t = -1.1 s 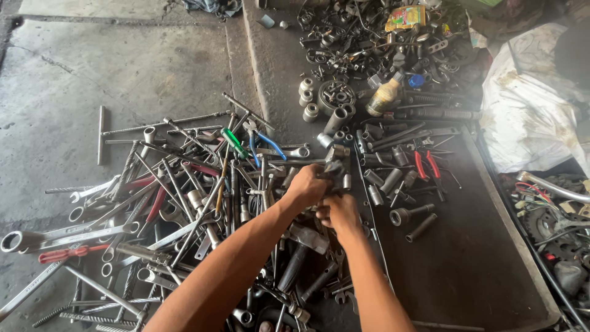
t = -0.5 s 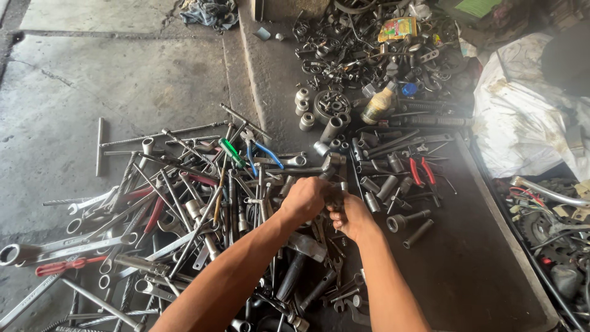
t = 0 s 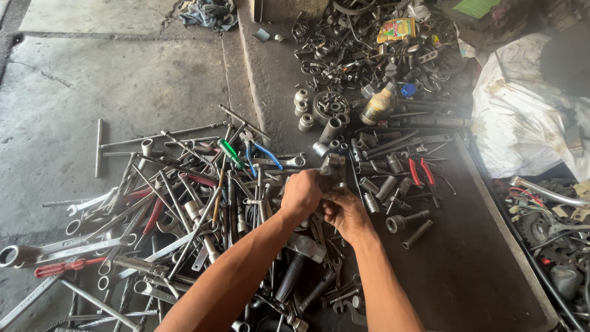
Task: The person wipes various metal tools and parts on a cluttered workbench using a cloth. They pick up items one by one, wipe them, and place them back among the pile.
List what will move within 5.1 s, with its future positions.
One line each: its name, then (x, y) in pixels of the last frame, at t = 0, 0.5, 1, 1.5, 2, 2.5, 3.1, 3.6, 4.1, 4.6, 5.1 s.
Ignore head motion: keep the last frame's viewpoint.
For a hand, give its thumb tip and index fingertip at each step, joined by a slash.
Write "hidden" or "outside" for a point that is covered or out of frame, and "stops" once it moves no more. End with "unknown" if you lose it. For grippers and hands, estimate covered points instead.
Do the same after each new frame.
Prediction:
dirty grey cloth: (327, 183) (325, 186) (318, 227) (310, 202) (303, 188) (302, 164) (315, 166) (307, 182) (333, 195) (336, 191) (271, 172)
small metal socket tool: (339, 187) (342, 193) (344, 198) (344, 221) (366, 188) hidden hidden hidden hidden hidden hidden
steel wrench: hidden hidden hidden hidden (319, 231) (319, 231) (320, 224) (329, 236) (327, 230) (325, 223) (322, 213)
left hand: (314, 182)/(321, 174) (339, 214)/(353, 190) (335, 193)/(325, 195) (316, 170)/(312, 181) (307, 165)/(304, 163) (304, 167)/(289, 143) (314, 169)/(299, 151) (312, 163)/(304, 175) (346, 194)/(347, 190) (326, 175)/(311, 174) (276, 152)/(277, 161)
right hand: (331, 195)/(329, 190) (331, 195)/(324, 207) (357, 189)/(348, 200) (348, 210)/(345, 222) (374, 185)/(366, 193) (358, 216)/(357, 215) (318, 229)/(320, 210) (327, 222)/(332, 209) (350, 197)/(349, 192) (322, 209)/(319, 215) (343, 231)/(340, 233)

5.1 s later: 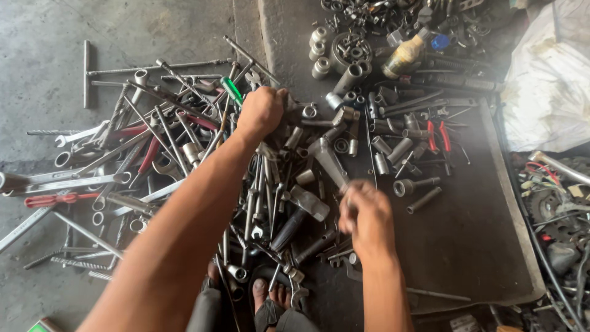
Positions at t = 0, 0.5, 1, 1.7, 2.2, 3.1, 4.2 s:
dirty grey cloth: (279, 120) (341, 146) (337, 149) (319, 139) (303, 132) (302, 142) (374, 108)
steel wrench: (334, 168) (342, 162) (344, 169) (325, 179) (343, 174) hidden hidden
left hand: (286, 98)/(286, 108) (337, 158)/(332, 157) (332, 154)/(329, 159) (325, 135)/(311, 140) (308, 113)/(306, 136) (311, 108)/(296, 131) (378, 121)/(372, 119)
right hand: (353, 189)/(350, 191) (355, 161)/(345, 164) (364, 163)/(357, 167) (318, 181)/(312, 189) (359, 193)/(345, 187) (324, 190)/(323, 181) (359, 136)/(358, 134)

